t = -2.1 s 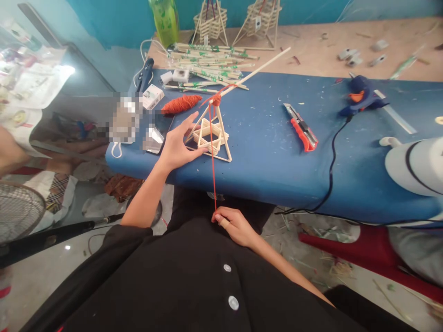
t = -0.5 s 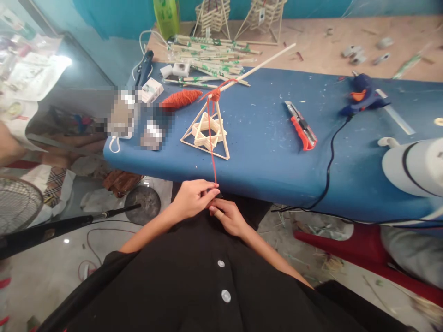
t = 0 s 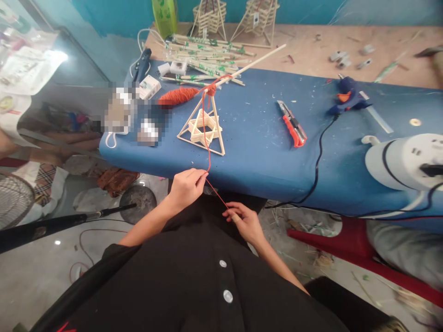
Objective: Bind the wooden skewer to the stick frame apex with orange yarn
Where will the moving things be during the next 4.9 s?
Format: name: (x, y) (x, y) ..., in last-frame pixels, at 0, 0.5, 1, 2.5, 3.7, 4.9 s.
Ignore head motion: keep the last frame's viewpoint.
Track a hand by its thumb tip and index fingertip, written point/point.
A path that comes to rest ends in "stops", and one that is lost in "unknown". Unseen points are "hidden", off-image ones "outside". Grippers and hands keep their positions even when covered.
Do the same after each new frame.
orange yarn strand: (209, 164) (214, 164) (210, 160) (204, 132) stops
left hand: (206, 174)/(208, 176) (238, 220)/(231, 187) (220, 188)/(223, 192) (201, 143)/(203, 149) (206, 152)/(205, 155) (214, 160)/(208, 166)
right hand: (227, 209)/(223, 207) (232, 220)/(223, 221) (239, 189)/(226, 190) (229, 128)/(225, 121) (221, 144)/(216, 135) (284, 163)/(317, 134)

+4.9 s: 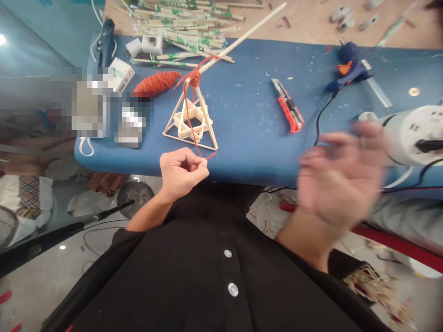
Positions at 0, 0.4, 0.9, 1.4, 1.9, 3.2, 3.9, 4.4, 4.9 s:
orange yarn strand: (192, 134) (196, 141) (192, 134) (191, 124) (190, 117) (189, 114) (189, 110) stops
left hand: (206, 162)/(201, 170) (213, 173)/(208, 181) (199, 163)/(194, 172) (189, 144)/(192, 158) (196, 140)/(196, 151) (193, 138)/(196, 144) (203, 140)/(202, 130) (200, 140)/(204, 134) (196, 135)/(201, 129)
right hand: (283, 159)/(321, 124) (225, 165)/(227, 165) (317, 134)/(304, 147) (204, 145)/(206, 117) (198, 153)/(197, 127) (200, 155)/(198, 136) (205, 153)/(199, 132) (206, 155)/(200, 126) (211, 118)/(204, 122)

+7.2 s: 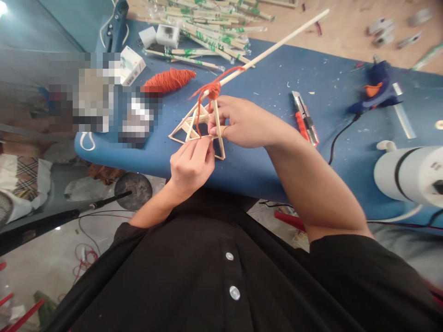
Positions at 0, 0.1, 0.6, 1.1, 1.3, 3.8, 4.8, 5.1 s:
orange yarn strand: (198, 118) (198, 118) (198, 111) (200, 118) (199, 119) hidden (192, 70) (225, 81)
left hand: (207, 142)/(214, 139) (208, 141)/(213, 139) (211, 138)/(211, 124) (214, 136)/(201, 111) (224, 147)/(201, 98) (193, 136)/(196, 132) (195, 135)/(199, 131) (195, 135)/(199, 130)
right hand: (207, 133)/(207, 135) (207, 133)/(208, 137) (207, 126)/(211, 131) (230, 118)/(231, 120) (206, 156)/(207, 152) unknown

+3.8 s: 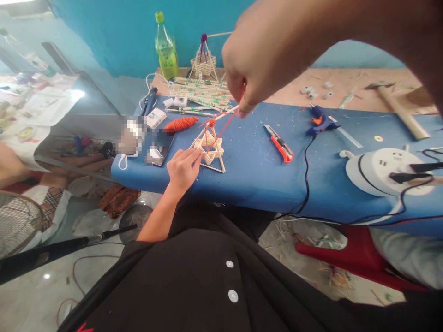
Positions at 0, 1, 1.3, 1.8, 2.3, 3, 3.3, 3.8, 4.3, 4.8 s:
orange yarn strand: hidden (203, 113) (219, 117) stops

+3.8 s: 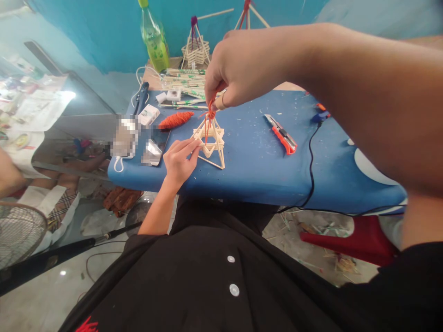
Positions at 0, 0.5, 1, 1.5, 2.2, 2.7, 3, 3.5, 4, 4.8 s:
orange yarn strand: (210, 113) (210, 111) (210, 110) (211, 110) (212, 110) (213, 113) (214, 113) (214, 115) (216, 106) (228, 116)
left hand: (200, 145)/(202, 143) (200, 145)/(203, 142) (202, 147)/(203, 142) (207, 123)/(205, 120) (210, 115)/(209, 119) (209, 115)/(209, 119) (210, 115)/(210, 120) (210, 116)/(211, 120) (209, 116)/(211, 124) (209, 116)/(208, 125)
right hand: (219, 100)/(214, 108) (214, 104)/(212, 107) (213, 109)/(211, 110) (214, 108)/(211, 111) (213, 107)/(210, 110) (214, 114)/(215, 113) (214, 102)/(212, 103) (212, 116)/(215, 111) (218, 91)/(219, 85) (239, 87)/(240, 77)

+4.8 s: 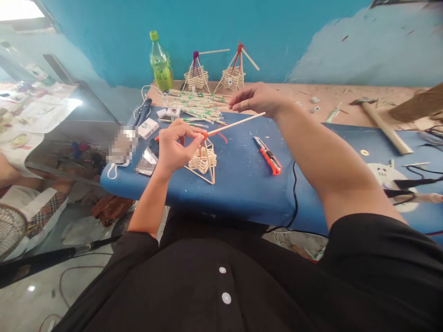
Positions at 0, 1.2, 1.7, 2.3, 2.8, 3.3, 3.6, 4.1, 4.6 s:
orange yarn strand: (221, 135) (214, 140) (200, 148) (185, 131) (189, 134) (192, 137) (190, 138) (195, 135) (218, 128)
left hand: (201, 135)/(199, 143) (201, 134)/(199, 143) (203, 138)/(197, 143) (205, 138)/(201, 133) (209, 137)/(188, 118) (211, 133)/(187, 117) (213, 133)/(192, 118) (211, 136)/(192, 117) (208, 138)/(202, 120)
right hand: (231, 111)/(233, 103) (216, 147)/(223, 147) (199, 153)/(205, 158) (189, 128)/(188, 139) (191, 128)/(187, 140) (192, 132)/(189, 140) (191, 132)/(188, 133) (188, 132)/(194, 126) (208, 121)/(214, 113)

